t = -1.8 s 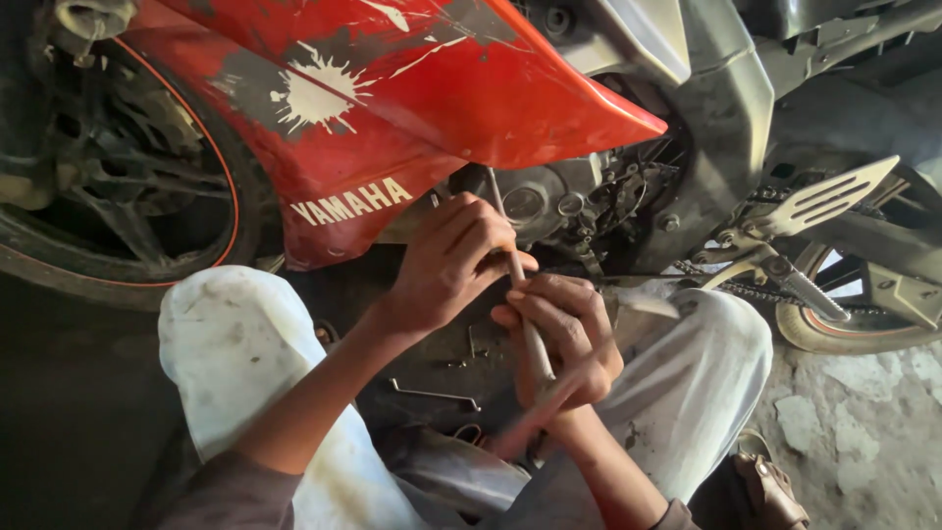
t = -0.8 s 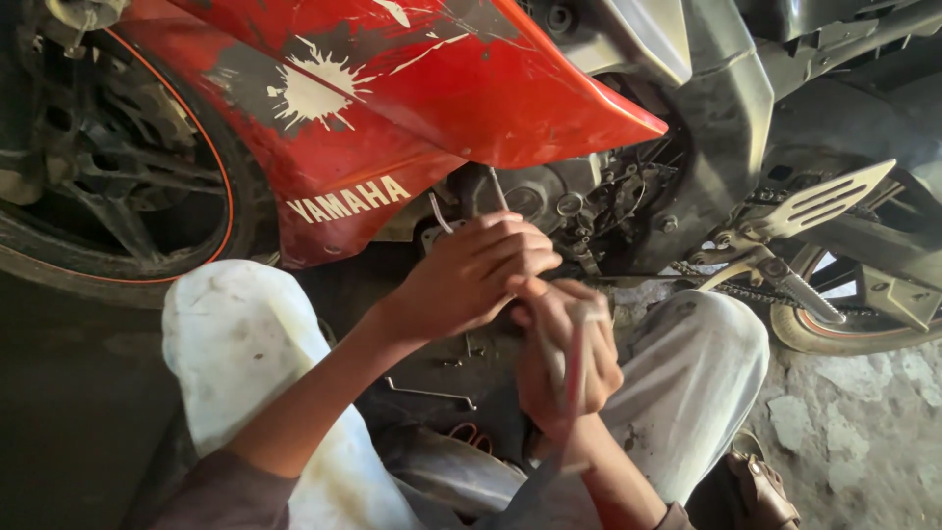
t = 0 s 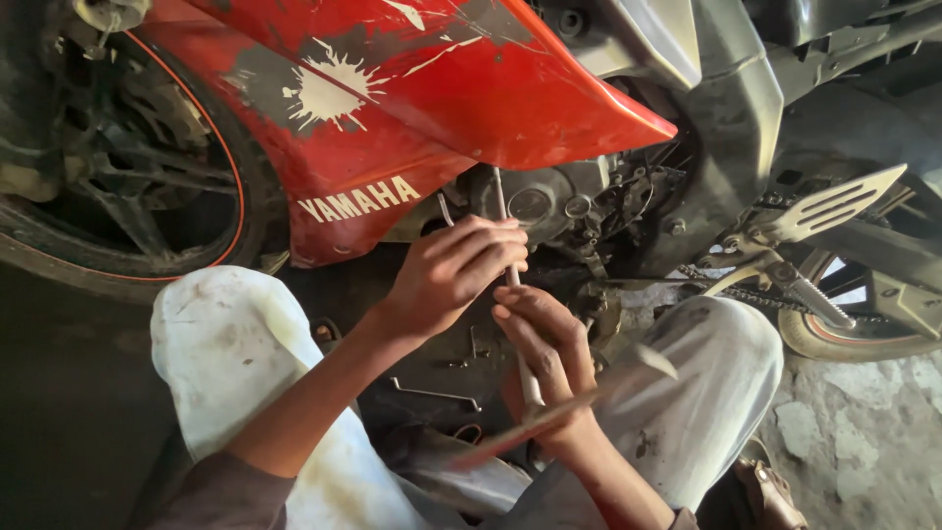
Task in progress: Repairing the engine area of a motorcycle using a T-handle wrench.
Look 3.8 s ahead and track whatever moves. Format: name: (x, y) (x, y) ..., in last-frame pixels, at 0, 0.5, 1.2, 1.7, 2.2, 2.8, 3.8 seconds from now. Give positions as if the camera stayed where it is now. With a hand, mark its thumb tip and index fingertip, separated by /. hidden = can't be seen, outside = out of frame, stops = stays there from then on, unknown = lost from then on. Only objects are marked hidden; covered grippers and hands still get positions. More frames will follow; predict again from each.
metal T-handle wrench: (523, 339) (485, 341) (523, 340) (528, 335) (546, 332) (547, 333) (533, 323)
left hand: (517, 266)/(520, 252) (533, 275)/(532, 255) (513, 266)/(532, 250) (511, 264)/(539, 243) (519, 255)/(540, 237) (510, 273)/(529, 250) (510, 249)/(521, 234)
right hand: (519, 341)/(506, 307) (491, 338)/(485, 336) (508, 335)/(520, 303) (512, 317)/(526, 302) (521, 288)/(552, 292) (485, 305)/(546, 276) (512, 294)/(535, 282)

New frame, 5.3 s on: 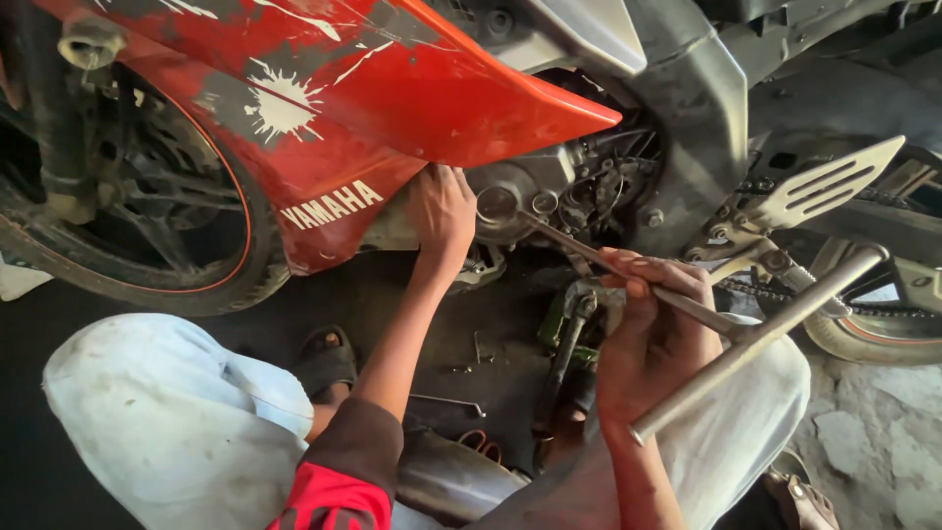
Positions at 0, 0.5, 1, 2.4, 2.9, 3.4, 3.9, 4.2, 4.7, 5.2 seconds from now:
metal T-handle wrench: (680, 302) (674, 296) (670, 278) (587, 304) (607, 322) (603, 340) (599, 330) (589, 346) (565, 393) (541, 403)
long metal bolt: hidden hidden (475, 219) (519, 296) (513, 302) (520, 308) (520, 304) (508, 307) (522, 331) (477, 308)
left hand: (457, 163)/(445, 153) (459, 167)/(450, 167) (455, 219)/(463, 229) (491, 312)/(502, 294) (482, 297)/(479, 288) (506, 315)/(502, 299) (497, 305)/(492, 301) (501, 315)/(496, 302) (498, 319)/(486, 311) (449, 301)/(465, 301)
right hand: (642, 273)/(637, 267) (634, 269)/(628, 262) (634, 258)/(631, 251) (549, 279)/(529, 299) (551, 292)/(530, 295) (544, 299)/(530, 308) (544, 294)/(527, 315) (542, 299)/(527, 309) (536, 333)/(540, 321) (518, 344)/(527, 331)

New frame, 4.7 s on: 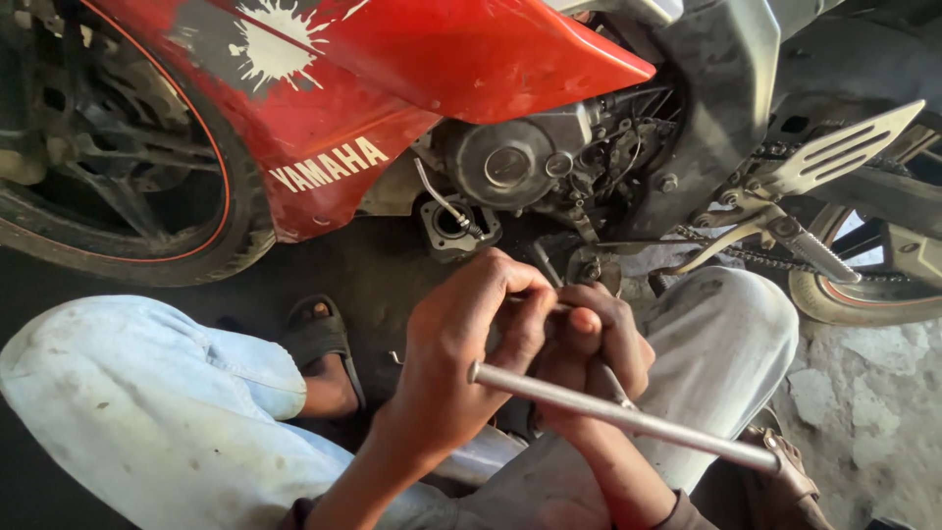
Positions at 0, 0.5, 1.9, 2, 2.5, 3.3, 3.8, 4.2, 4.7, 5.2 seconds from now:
metal T-handle wrench: (603, 371) (576, 382) (503, 312) (497, 337) (511, 372) (504, 364) (486, 369) (480, 383) (471, 362) (392, 339)
long metal bolt: (559, 306) (520, 283) (470, 222) (491, 247) (526, 291) (533, 289) (531, 288) (535, 292) (631, 213) (510, 190)
left hand: (536, 294)/(525, 286) (491, 276)/(503, 275) (453, 231)/(432, 236) (478, 246)/(453, 250) (519, 291)/(474, 307) (512, 295)/(508, 272) (508, 300)/(506, 274) (488, 301)/(502, 278) (487, 279)/(483, 275) (394, 311)/(367, 314)
right hand: (575, 309)/(570, 295) (551, 320)/(555, 305) (661, 268)/(668, 215) (559, 252)/(544, 225) (521, 291)/(531, 291) (566, 259)/(552, 315) (552, 278)/(541, 278) (541, 301)/(548, 283) (631, 228)/(592, 245) (528, 198)/(514, 190)

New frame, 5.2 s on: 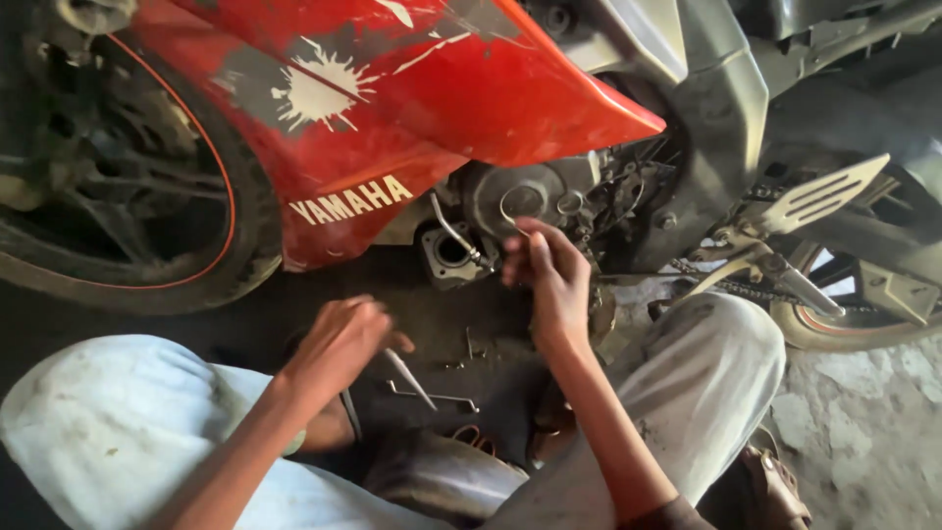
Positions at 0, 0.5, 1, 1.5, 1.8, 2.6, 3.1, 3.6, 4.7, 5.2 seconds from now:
metal T-handle wrench: (397, 365) (401, 349) (409, 348) (419, 317) (434, 325) (483, 363) (477, 362) (475, 356) (457, 324) (476, 324)
left hand: (401, 338)/(374, 340) (402, 319)/(381, 325) (408, 318)/(384, 326) (419, 291)/(396, 308) (439, 292)/(409, 314) (481, 292)/(474, 275) (484, 278)/(477, 271) (481, 273)/(474, 269) outside/(517, 407) (472, 520)/(505, 392)
right hand: (536, 236)/(523, 229) (493, 180)/(494, 177) (489, 161)/(499, 164) (427, 318)/(423, 294) (435, 344)/(431, 325) (480, 511)/(495, 489) (446, 501)/(472, 477) (436, 487)/(464, 461) (422, 439)/(444, 423) (467, 442)/(474, 422)

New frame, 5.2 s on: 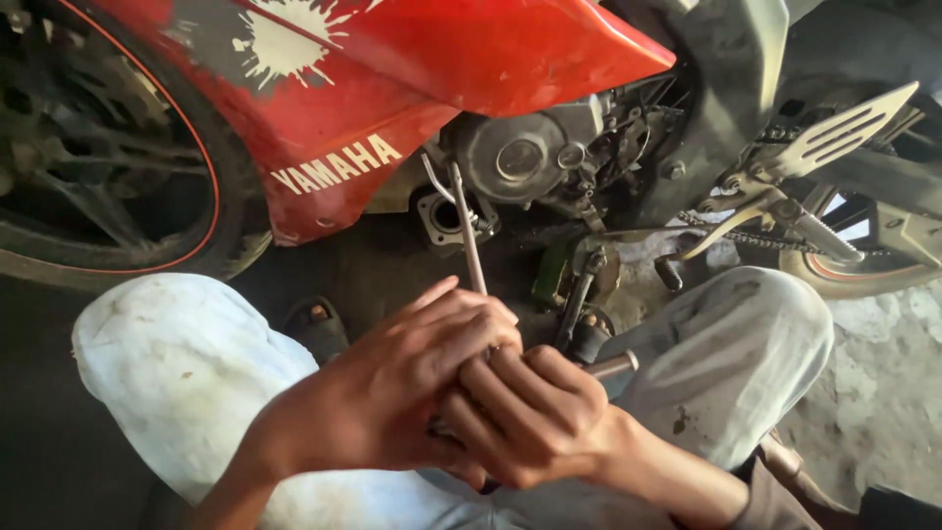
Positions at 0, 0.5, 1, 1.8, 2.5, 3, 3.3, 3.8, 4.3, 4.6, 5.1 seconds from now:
metal T-handle wrench: (477, 277) (479, 274) (452, 284) (490, 300) (493, 293) (491, 305) (496, 303) (495, 300) (517, 290) (496, 291) (495, 296)
left hand: (486, 480)/(513, 347) (497, 420)/(518, 388) (516, 417)/(493, 385) (491, 300)/(482, 278) (502, 279)/(509, 249) (493, 288)/(487, 266) (482, 290)/(498, 270) (483, 278)/(501, 252) (493, 263)/(511, 233) (492, 261)/(476, 246) (481, 261)/(485, 243)
right hand: (475, 401)/(482, 380) (493, 369)/(536, 358) (459, 384)/(494, 393) (469, 337)/(487, 317) (484, 329)/(481, 322) (470, 350)/(480, 334) (485, 344)/(487, 335) (480, 338)/(491, 316) (512, 315)/(516, 317) (470, 352)/(482, 327) (484, 328)/(504, 315)

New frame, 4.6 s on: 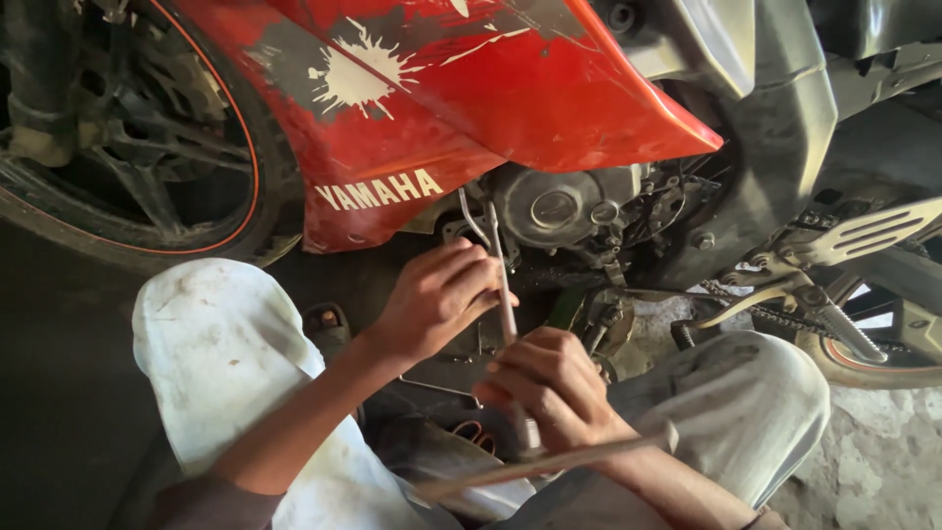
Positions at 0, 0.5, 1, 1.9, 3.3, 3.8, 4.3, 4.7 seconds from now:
metal T-handle wrench: (509, 331) (508, 336) (502, 340) (509, 340) (560, 416) (560, 415) (569, 361) (540, 369)
long metal bolt: hidden hidden hidden hidden hidden (493, 218) (523, 277) (526, 293)
left hand: (509, 300)/(495, 284) (497, 299)/(504, 283) (488, 301)/(504, 284) (513, 300)/(493, 273) (495, 201)/(481, 185) (489, 219)/(471, 231) (499, 270)/(495, 277) (513, 293)/(503, 283)
right hand: (476, 387)/(493, 366) (493, 367)/(515, 358) (489, 382)/(493, 361) (474, 396)/(493, 373) (497, 526)/(528, 499) (493, 513)/(540, 482) (622, 280)/(593, 291) (527, 316)/(523, 281)

